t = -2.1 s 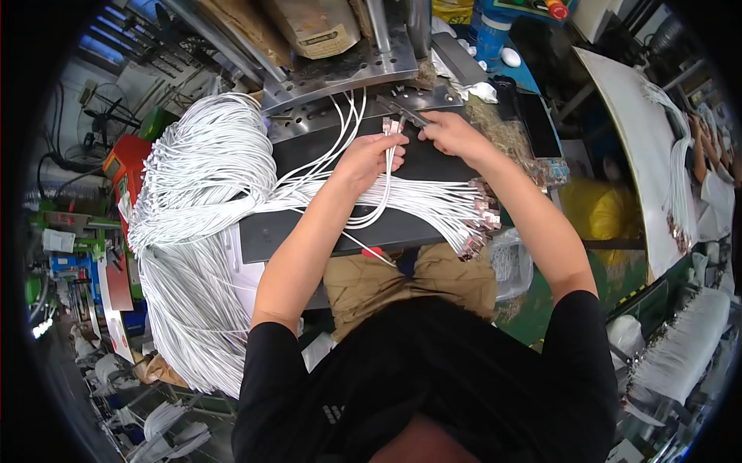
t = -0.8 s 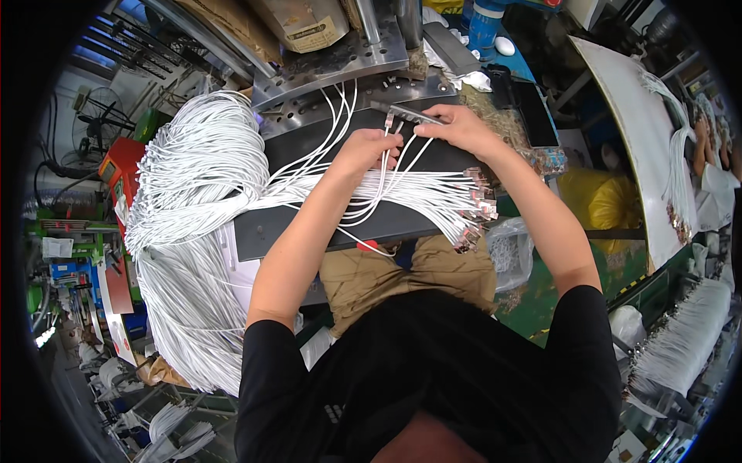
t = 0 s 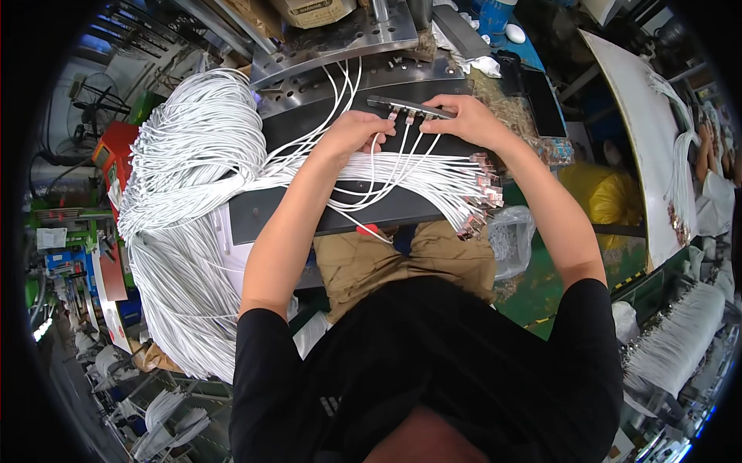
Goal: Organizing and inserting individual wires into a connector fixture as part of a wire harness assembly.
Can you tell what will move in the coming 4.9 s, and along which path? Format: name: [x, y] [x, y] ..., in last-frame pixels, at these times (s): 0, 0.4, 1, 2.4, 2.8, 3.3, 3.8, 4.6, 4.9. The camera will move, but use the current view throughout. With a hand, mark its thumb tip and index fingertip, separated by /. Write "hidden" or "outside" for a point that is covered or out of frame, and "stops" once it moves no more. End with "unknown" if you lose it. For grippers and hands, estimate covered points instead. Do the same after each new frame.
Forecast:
set of four white cables: [344, 93] [342, 86] [331, 75] hidden hidden hidden hidden hidden hidden
set of four white cables: [397, 148] [405, 153] [405, 153] [346, 64] [345, 80] [345, 78] [343, 89] stops
left hand: [391, 121]/[390, 135] [331, 64]/[323, 64] [342, 76]/[355, 91] [372, 80]/[358, 90] [352, 49]/[346, 55] [325, 54]/[315, 34] [335, 250]/[349, 262] [314, 233]/[332, 235] [313, 244]/[326, 246]
right hand: [424, 126]/[424, 116] [433, 82]/[437, 80] [362, 19]/[374, 11] [381, 6]/[382, 1] [363, 42]/[366, 32] [350, 53]/[355, 37] [558, 162]/[548, 160] [508, 199]/[493, 197] [507, 215]/[501, 198]

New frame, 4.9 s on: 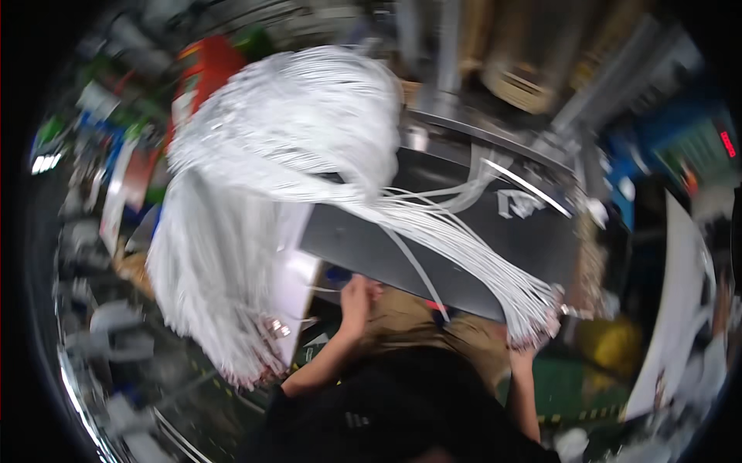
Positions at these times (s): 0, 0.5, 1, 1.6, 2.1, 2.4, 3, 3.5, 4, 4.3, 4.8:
metal fixture bar: [527, 188] [527, 188] [527, 188] [527, 188] [527, 188] [527, 188] [520, 197] [523, 190] [531, 187] [520, 199] [537, 200]
set of four white cables: hidden hidden hidden [503, 233] [519, 242] [507, 294] [500, 231] [504, 238] [509, 241] stops
bundle of white cables with plugs: [470, 249] [494, 276] [487, 255] [491, 268] stops
white plastic sprue: [518, 204] [533, 213] hidden hidden hidden hidden hidden hidden hidden hidden hidden
left hand: [368, 278]/[378, 285] [482, 283]/[504, 249] [443, 219]/[446, 203] [468, 238]/[461, 232] [501, 223]/[483, 220] [513, 291]/[503, 308] [515, 195]/[519, 203] [523, 223]/[517, 228] [527, 218]/[525, 225] [525, 224]/[520, 231] [520, 208]/[517, 217]
right hand: [537, 334]/[539, 317] [541, 223]/[546, 204] [529, 354]/[531, 352] [504, 266]/[510, 239] [539, 248]/[542, 235] [540, 264]/[544, 248] [532, 213]/[541, 198] [541, 205]/[532, 194] [543, 212]/[537, 200] [534, 221]/[532, 205] [541, 222]/[538, 209]

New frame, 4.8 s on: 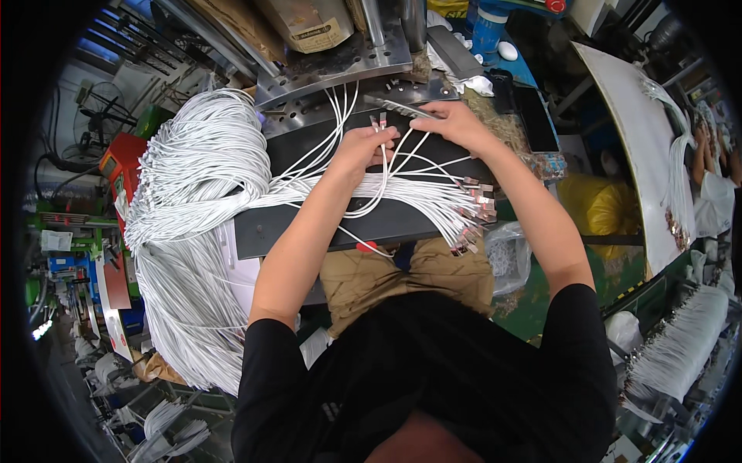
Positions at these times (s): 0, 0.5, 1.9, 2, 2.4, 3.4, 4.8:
metal fixture bar: [401, 108] [400, 117] [401, 133] [401, 133] [401, 133] [372, 105] hidden
set of four white cables: [342, 113] [342, 113] [332, 98] [333, 94] [317, 93] hidden hidden
set of four white cables: [392, 160] [393, 158] [400, 174] [400, 174] [400, 174] [371, 146] [354, 99]
left hand: [391, 124]/[398, 134] [401, 131]/[408, 143] [346, 97]/[354, 111] [350, 97]/[357, 111] [343, 98]/[351, 114] [395, 175]/[384, 176] [336, 68]/[331, 51]
right hand: [415, 123]/[413, 115] [415, 137]/[413, 127] [388, 62]/[393, 54] [385, 47]/[388, 38] [368, 35]/[373, 24] [406, 101]/[404, 92] [373, 28]/[374, 26]

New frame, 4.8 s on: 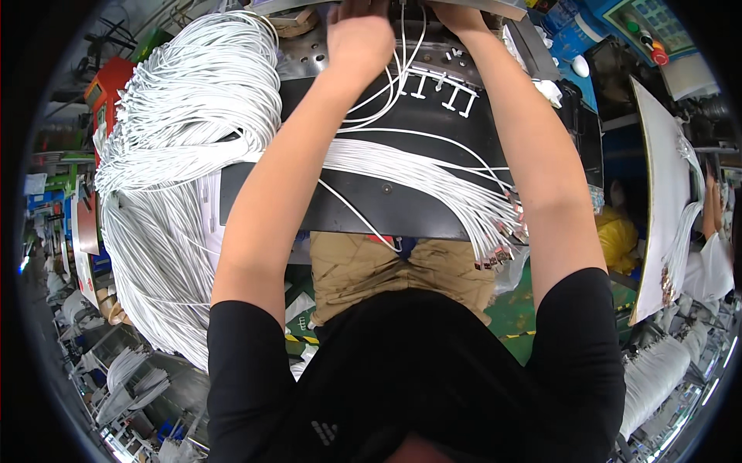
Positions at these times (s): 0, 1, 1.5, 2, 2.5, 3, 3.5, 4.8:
set of four white cables: [400, 58] [371, 37] [393, 54] [398, 57] [393, 65] stops
bundle of white cables with plugs: [423, 174] [423, 174] [423, 174] [423, 174] [423, 174] [423, 174] [423, 174] [493, 200]
left hand: [386, 15]/outside [412, 3]/outside [380, 41]/[369, 29] [378, 23]/outside [337, 265]/[349, 282] [296, 233]/[304, 236] [296, 235]/[307, 239] [408, 178]/[428, 128]
right hand: outside outside [416, 14]/outside [408, 27]/[415, 9] [608, 199]/[594, 196] [478, 261]/[473, 242] [473, 256]/[471, 241] [497, 266]/[495, 275]

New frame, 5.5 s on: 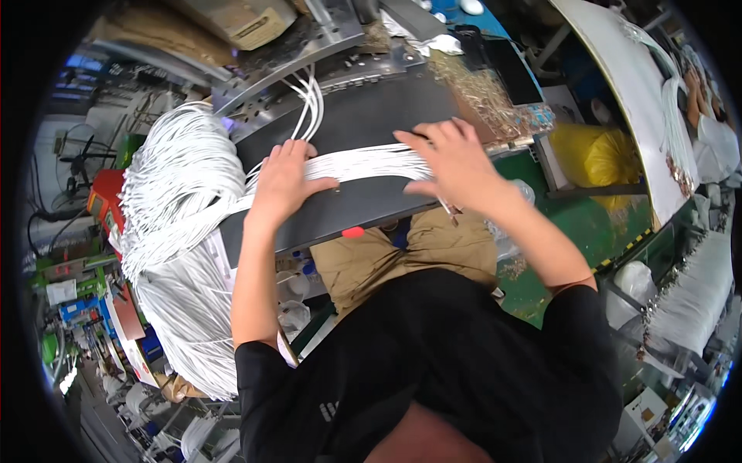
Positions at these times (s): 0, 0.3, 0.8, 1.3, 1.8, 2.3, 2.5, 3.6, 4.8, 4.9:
metal fixture bar: [354, 81] [354, 81] [354, 81] [354, 81] [354, 81] [354, 81] [354, 81] [366, 87] [377, 89] [376, 90]
set of four white cables: hidden hidden [318, 127] [341, 122] [334, 113] [371, 207] [365, 190] [369, 135] stops
bundle of white cables with plugs: [377, 162] [358, 146] [401, 167] stops
left hand: [322, 172]/[309, 152] [310, 156]/[303, 159] [284, 140]/[283, 142] [315, 140]/[312, 145] [304, 134]/[312, 141] [379, 177]/[397, 189] [384, 141]/[395, 150] [384, 115]/[384, 121] [374, 113]/[375, 121] [376, 114]/[377, 122]
right hand: [421, 175]/[415, 133] [347, 159]/[339, 132] [351, 124]/[342, 111] [378, 119]/[364, 109] [389, 104]/[375, 91] [387, 126]/[376, 121] [371, 99]/[361, 98] [395, 83]/[383, 88] [392, 103]/[396, 94] [390, 107]/[395, 95]

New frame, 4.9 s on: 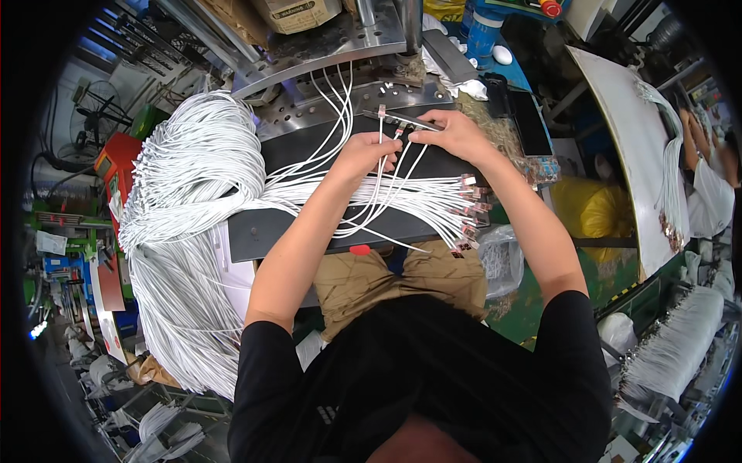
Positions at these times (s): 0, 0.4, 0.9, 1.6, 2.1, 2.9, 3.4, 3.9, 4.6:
metal fixture bar: [403, 120] [404, 119] [405, 124] [395, 132] [387, 135] [387, 135] [349, 90] hidden hidden
metal fixture bar: hidden [331, 60] [331, 60] [331, 60] [344, 77] [372, 112] [374, 113] [374, 113] hidden
set of four white cables: [341, 102] [341, 102] [341, 102] [341, 102] [322, 93] [348, 199] hidden hidden hidden
set of four white cables: [392, 164] [392, 165] [393, 166] [404, 172] [405, 178] [403, 167] [358, 140] [350, 91] [352, 104]
white plastic sprue: hidden hidden hidden hidden hidden [371, 117] [377, 102] [377, 102] hidden
left hand: [399, 142]/[399, 150] [395, 144]/[399, 154] [391, 127]/[397, 140] [371, 135]/[368, 149] [350, 94]/[357, 104] [407, 204]/[407, 191] [379, 176]/[366, 184] [349, 89]/[349, 96] [327, 79]/[320, 57]
right hand: [414, 138]/[418, 128] [415, 137]/[417, 129] [416, 141]/[417, 130] [417, 126]/[428, 114] [357, 37]/[358, 33] [421, 121]/[418, 103] [394, 83]/[395, 76] [362, 40]/[361, 37] [335, 76]/[339, 57]

